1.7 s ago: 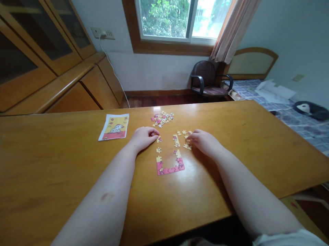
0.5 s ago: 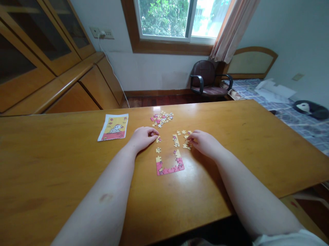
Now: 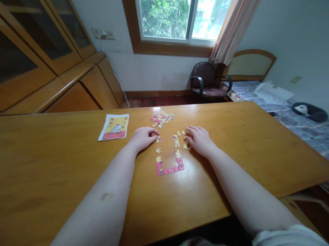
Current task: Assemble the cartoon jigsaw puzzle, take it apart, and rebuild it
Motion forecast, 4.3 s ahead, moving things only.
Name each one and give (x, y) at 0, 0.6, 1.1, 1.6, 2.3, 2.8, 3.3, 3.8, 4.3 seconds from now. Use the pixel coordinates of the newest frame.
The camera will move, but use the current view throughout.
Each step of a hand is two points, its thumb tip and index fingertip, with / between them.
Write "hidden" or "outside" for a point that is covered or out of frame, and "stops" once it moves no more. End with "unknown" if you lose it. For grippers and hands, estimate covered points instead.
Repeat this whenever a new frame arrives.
yellow jigsaw edge piece: (184, 133) (184, 133) (184, 135) (186, 138) (181, 145) (181, 144) (178, 145) stops
right hand: (187, 136)/(186, 129) (185, 137)/(182, 133) (185, 137)/(183, 136) (187, 139)/(187, 137) (183, 146)/(181, 148) (183, 144)/(180, 149) (181, 145)/(178, 144) (179, 148)/(177, 147) (179, 148)/(178, 148)

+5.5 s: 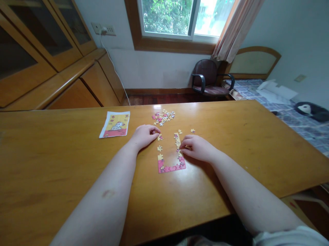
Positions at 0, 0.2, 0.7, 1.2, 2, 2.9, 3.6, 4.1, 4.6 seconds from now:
right hand: (182, 150)/(180, 151) (181, 152)/(181, 150) (180, 163)/(174, 146) (196, 134)/(194, 134) (195, 142)/(192, 144) (186, 146)/(185, 145) (187, 144)/(185, 144) (191, 139)/(187, 140) (195, 137)/(193, 139)

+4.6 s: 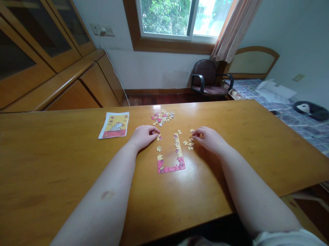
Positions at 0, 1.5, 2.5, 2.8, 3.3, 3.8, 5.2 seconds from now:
yellow jigsaw piece: (191, 144) (194, 146) (171, 136) stops
right hand: (194, 137)/(193, 139) (195, 148)/(196, 147) (172, 134)/(172, 135) (174, 131)/(172, 132) (175, 134)/(175, 135) (174, 133)/(175, 133) (197, 135)/(195, 136)

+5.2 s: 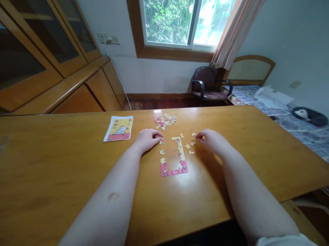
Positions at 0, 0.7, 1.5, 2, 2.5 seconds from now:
right hand: (199, 139)/(196, 140) (197, 141)/(195, 142) (202, 144)/(199, 145) (196, 145)/(193, 144) (196, 149)/(196, 149)

